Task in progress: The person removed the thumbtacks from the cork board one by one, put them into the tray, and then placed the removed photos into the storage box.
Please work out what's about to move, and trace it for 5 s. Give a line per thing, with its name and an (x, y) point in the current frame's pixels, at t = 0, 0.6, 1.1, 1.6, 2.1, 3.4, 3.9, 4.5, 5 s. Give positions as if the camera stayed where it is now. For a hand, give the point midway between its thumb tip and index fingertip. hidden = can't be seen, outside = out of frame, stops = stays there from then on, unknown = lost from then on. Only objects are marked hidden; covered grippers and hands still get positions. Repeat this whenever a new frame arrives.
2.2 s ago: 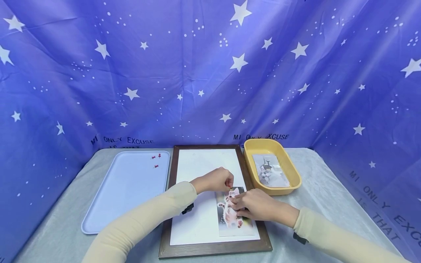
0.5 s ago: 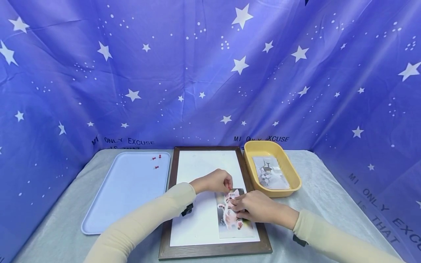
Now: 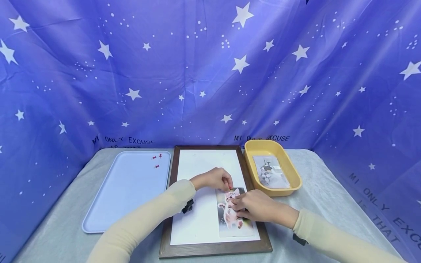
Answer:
red thumbtack: (230, 188) (230, 188) (230, 188) (230, 188) (230, 188) (213, 160) (187, 148) (166, 147) (155, 152)
left hand: (232, 191) (233, 191) (233, 192) (233, 191) (233, 191) (216, 162) (190, 149) (168, 147) (158, 152)

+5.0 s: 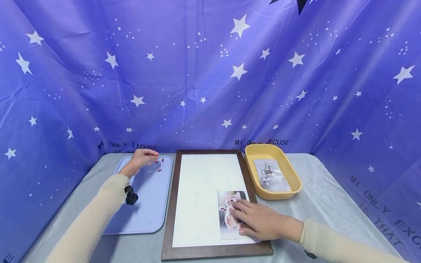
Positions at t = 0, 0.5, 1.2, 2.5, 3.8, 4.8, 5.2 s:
red thumbtack: (158, 156) (158, 161) (159, 163) stops
left hand: (160, 156) (159, 162) (161, 165) (162, 165) (209, 183) (222, 198) (223, 200)

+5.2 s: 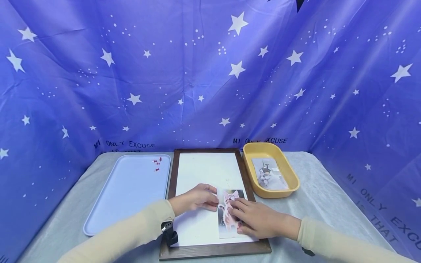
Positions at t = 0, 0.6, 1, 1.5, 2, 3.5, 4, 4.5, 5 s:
photo of a pink kitten: (234, 214) (234, 214) (234, 214) (234, 214) (234, 213) (225, 184) (237, 166) (247, 160) (250, 160)
left hand: (221, 199) (223, 202) (223, 203) (223, 203) (222, 202) (213, 174) (225, 156) (237, 150) (241, 150)
right hand: (234, 222) (235, 221) (238, 211) (271, 159) (293, 161) (293, 169) stops

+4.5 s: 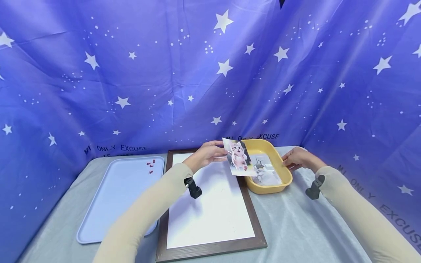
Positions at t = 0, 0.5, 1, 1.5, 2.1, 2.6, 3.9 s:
photo of a pink kitten: (239, 158) (242, 157) (247, 158) (251, 161) (255, 164) (258, 165) hidden
left hand: (229, 149) (233, 148) (240, 149) (245, 152) (250, 155) (252, 158) unknown

